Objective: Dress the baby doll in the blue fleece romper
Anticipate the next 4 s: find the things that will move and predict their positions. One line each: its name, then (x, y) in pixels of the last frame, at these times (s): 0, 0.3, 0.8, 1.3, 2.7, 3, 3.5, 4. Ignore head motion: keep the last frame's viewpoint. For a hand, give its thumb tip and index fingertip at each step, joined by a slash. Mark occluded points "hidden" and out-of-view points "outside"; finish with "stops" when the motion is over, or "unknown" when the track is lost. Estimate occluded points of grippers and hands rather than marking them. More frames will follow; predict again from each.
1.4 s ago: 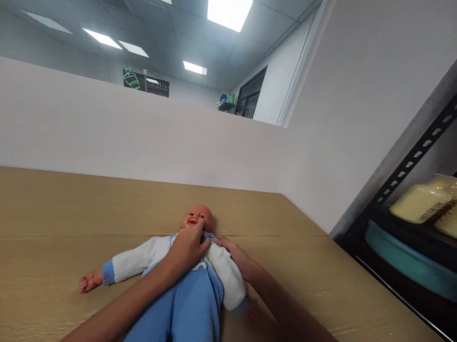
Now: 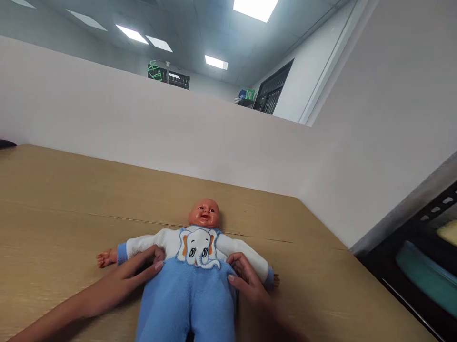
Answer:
baby doll in blue and white romper: (195, 265) (199, 263) (201, 259) (213, 252) (178, 229) (180, 231) (175, 231) (191, 238)
left hand: (160, 264)/(164, 263) (166, 253)/(167, 250) (245, 273)/(245, 250) (252, 216)/(249, 216) (171, 184)/(182, 187) (176, 184)/(185, 188) (172, 183)/(182, 185) unknown

